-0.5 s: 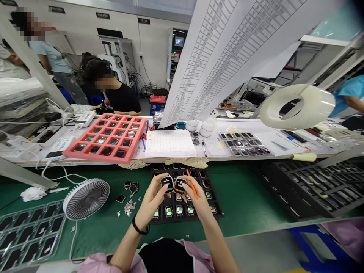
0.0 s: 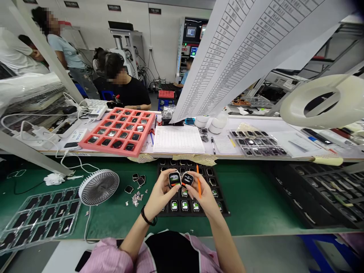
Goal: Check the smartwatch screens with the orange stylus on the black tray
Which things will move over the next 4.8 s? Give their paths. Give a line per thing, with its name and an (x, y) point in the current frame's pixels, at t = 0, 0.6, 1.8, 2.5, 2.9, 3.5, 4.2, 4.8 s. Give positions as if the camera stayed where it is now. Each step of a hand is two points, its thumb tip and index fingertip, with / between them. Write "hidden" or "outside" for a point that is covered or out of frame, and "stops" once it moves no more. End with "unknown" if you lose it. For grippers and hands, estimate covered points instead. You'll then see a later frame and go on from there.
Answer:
left hand: (179, 183)/(177, 171) (175, 178)/(180, 178) (175, 178)/(178, 177) (177, 179)/(179, 179) (180, 185)/(178, 175) (176, 179)/(179, 176) (180, 182)/(180, 177) (176, 180)/(177, 169)
right hand: (187, 185)/(187, 174) (191, 180)/(186, 178) (192, 179)/(188, 178) (189, 180)/(188, 178) (184, 187)/(188, 177) (185, 184)/(187, 178) (190, 179)/(190, 178) (192, 180)/(190, 173)

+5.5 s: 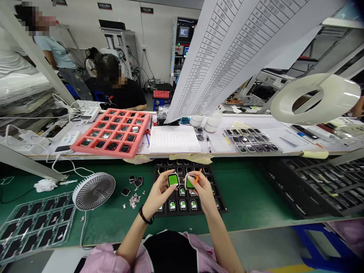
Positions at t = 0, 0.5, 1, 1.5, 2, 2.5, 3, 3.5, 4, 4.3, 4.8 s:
orange stylus: (198, 176) (196, 179) (192, 182) (190, 190) (190, 187) (190, 189) (221, 192) (219, 204) (219, 208) (217, 205) (208, 192)
square smartwatch: (173, 180) (175, 182) (178, 189) (178, 195) (180, 194) (179, 193) (175, 189) (176, 191) (177, 190) (178, 190) (175, 187)
square smartwatch: (190, 182) (189, 183) (184, 187) (185, 193) (188, 192) (186, 191) (182, 187) (183, 189) (184, 189) (185, 189) (181, 185)
left hand: (176, 183)/(175, 171) (180, 190)/(177, 173) (178, 189)/(186, 180) (189, 200)/(189, 184) (188, 197)/(192, 184) (189, 198)/(190, 183) (188, 197)/(185, 179) (189, 199)/(186, 181) (188, 195)/(186, 180) (188, 196)/(187, 181) (182, 191)/(182, 178)
right hand: (189, 176)/(188, 176) (189, 177)/(187, 177) (183, 186)/(181, 175) (185, 194)/(178, 184) (183, 195)/(180, 180) (185, 193)/(179, 181) (218, 189)/(203, 186) (221, 201)/(202, 203) (208, 197)/(193, 203) (206, 196)/(191, 204) (196, 185)/(192, 189)

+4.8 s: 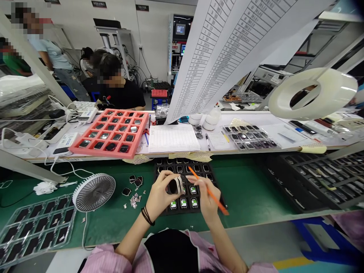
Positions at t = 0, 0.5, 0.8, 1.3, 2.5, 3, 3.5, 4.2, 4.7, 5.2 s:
orange stylus: (208, 190) (197, 186) (197, 184) (174, 192) (194, 183) (202, 181) (203, 181) stops
square smartwatch: (175, 186) (177, 183) (170, 181) (160, 193) (163, 185) (163, 185) hidden hidden hidden hidden
square smartwatch: (180, 184) (184, 180) (182, 181) (172, 192) hidden hidden hidden hidden hidden hidden
square smartwatch: hidden hidden hidden (183, 190) (182, 183) (183, 180) stops
square smartwatch: (193, 190) (193, 190) (193, 190) (193, 190) (191, 179) (194, 170) (194, 170) (195, 174) stops
left hand: (182, 190)/(182, 177) (185, 191)/(182, 174) (179, 189)/(176, 174) (164, 196)/(164, 188) (185, 188)/(183, 180) (182, 174)/(183, 174) (183, 177)/(183, 175) (179, 177)/(182, 176) (186, 182)/(182, 174) (182, 178)/(182, 174)
right hand: (195, 184)/(192, 188) (185, 181)/(192, 186) (186, 178)/(193, 184) (170, 189)/(174, 193) (192, 179)/(189, 180) (194, 178)/(191, 173) (195, 179)/(191, 172) (197, 179)/(191, 174) (195, 184)/(191, 173) (194, 184)/(191, 173)

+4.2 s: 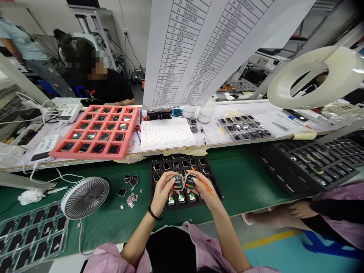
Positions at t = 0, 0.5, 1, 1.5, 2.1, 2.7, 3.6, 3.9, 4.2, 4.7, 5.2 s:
left hand: (174, 178)/(177, 176) (181, 183)/(177, 174) (178, 179)/(177, 174) (177, 178)/(177, 178) (179, 182)/(177, 174) (175, 178)/(176, 176) (176, 178)/(176, 175) (179, 181)/(175, 173) (176, 178)/(175, 178) (181, 184)/(176, 175) (175, 178)/(175, 177)
right hand: (194, 179)/(187, 173) (191, 184)/(187, 172) (190, 184)/(187, 172) (193, 179)/(186, 175) (190, 184)/(186, 173) (191, 181)/(186, 174) (193, 180)/(186, 174) (189, 187)/(187, 173) (192, 180)/(186, 175) (187, 188)/(186, 176) (186, 184)/(184, 178)

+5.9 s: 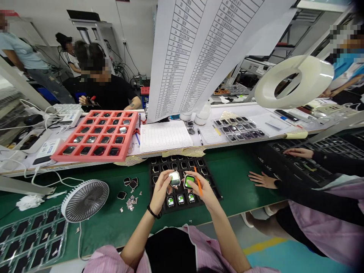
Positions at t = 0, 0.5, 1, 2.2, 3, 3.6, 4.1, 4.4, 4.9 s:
orange stylus: (198, 182) (200, 182) (194, 183) (203, 185) (217, 195) (216, 195) (212, 190) (223, 182) (223, 183)
square smartwatch: (175, 178) (173, 175) (199, 183) (232, 189) (181, 188) (182, 188) (186, 178) (180, 178) (187, 177)
left hand: (171, 176)/(174, 172) (178, 182)/(172, 168) (184, 189)/(188, 179) (185, 189)/(189, 178) (186, 189)/(186, 175) (184, 187)/(186, 174) (184, 186)/(185, 172) (182, 185)/(182, 175) (187, 186)/(187, 178)
right hand: (187, 181)/(185, 173) (191, 178)/(185, 173) (186, 178)/(181, 174) (191, 196)/(187, 180) (214, 183)/(199, 192) (212, 183)/(196, 195) (208, 179)/(194, 189) (222, 171)/(209, 179) (222, 175)/(213, 176)

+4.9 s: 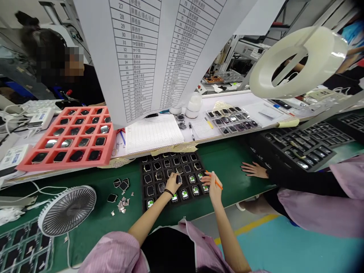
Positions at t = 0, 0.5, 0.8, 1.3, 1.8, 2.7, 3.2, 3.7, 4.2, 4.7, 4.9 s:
orange stylus: (215, 180) (207, 174) (206, 171) (203, 169) (211, 172) (222, 182) (221, 185) (224, 187) (222, 187) stops
square smartwatch: (201, 177) (201, 177) (201, 177) (199, 173) (201, 170) (204, 178) (203, 180) (204, 183) (204, 181) (202, 179) (204, 182)
left hand: (180, 184)/(180, 176) (181, 185)/(183, 177) (190, 182)/(190, 176) (192, 179)/(192, 173) (193, 178)/(190, 169) (194, 180)/(194, 171) (192, 180)/(193, 170) (190, 181)/(194, 173) (194, 185)/(193, 170) (188, 179)/(190, 169) (189, 179)/(191, 170)
right hand: (214, 173)/(205, 174) (203, 173)/(201, 172) (202, 172)/(200, 171) (199, 168)/(199, 166) (207, 166)/(203, 165) (210, 180)/(206, 172) (210, 182)/(206, 174) (212, 183)/(207, 176) (209, 185)/(206, 175) stops

